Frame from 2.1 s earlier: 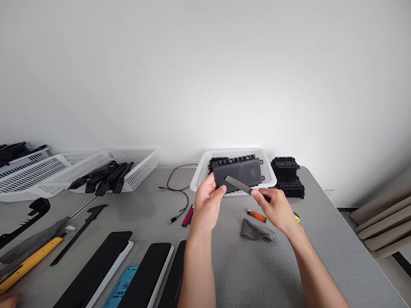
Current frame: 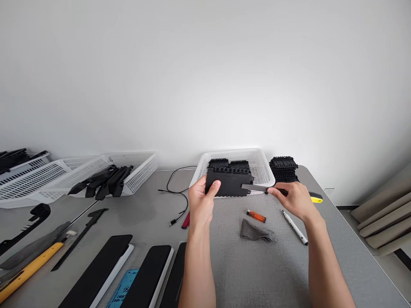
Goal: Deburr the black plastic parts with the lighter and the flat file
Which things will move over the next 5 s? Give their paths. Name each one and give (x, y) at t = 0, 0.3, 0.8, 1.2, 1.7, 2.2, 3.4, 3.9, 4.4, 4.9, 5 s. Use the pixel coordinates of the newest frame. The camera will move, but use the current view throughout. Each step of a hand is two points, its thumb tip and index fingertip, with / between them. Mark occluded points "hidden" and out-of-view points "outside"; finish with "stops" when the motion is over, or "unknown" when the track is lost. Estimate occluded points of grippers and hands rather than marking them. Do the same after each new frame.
black rectangular plastic part: (230, 183) (231, 184) (232, 181) (241, 190) (244, 191) (240, 188) (242, 192) (246, 192) (247, 194) stops
flat file with black and yellow handle: (280, 192) (277, 193) (275, 199) (276, 202) (277, 202) (282, 199) (271, 193) (279, 193) (280, 193) stops
left hand: (223, 179)/(221, 176) (223, 180)/(222, 176) (223, 183)/(220, 182) (227, 188)/(227, 196) (229, 190)/(229, 198) (228, 186)/(227, 192) (238, 181)/(235, 187) (233, 182)/(237, 184) (235, 184)/(235, 194) (236, 188)/(235, 198) (237, 188)/(237, 197)
right hand: (268, 189)/(272, 197) (266, 190)/(271, 198) (266, 196)/(276, 205) (263, 199)/(277, 210) (265, 199)/(280, 211) (268, 196)/(284, 207) (255, 185)/(265, 193) (265, 179)/(275, 191) (267, 178)/(276, 191) (269, 179)/(276, 192) (270, 180)/(276, 192)

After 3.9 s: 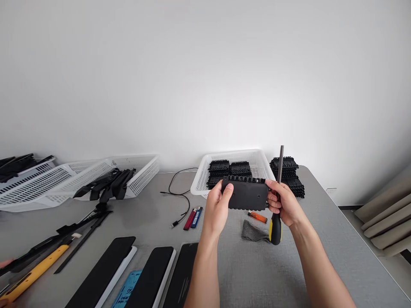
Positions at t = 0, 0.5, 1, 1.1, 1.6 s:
flat file with black and yellow handle: (278, 194) (280, 194) (282, 193) (283, 193) (289, 188)
left hand: (233, 184)/(237, 185) (235, 186)/(235, 196) (235, 189)/(235, 200) (236, 189)/(236, 198) (231, 185)/(233, 179)
right hand: (264, 180)/(275, 192) (266, 179)/(275, 192) (268, 180)/(276, 193) (269, 181)/(276, 193) (269, 186)/(264, 188)

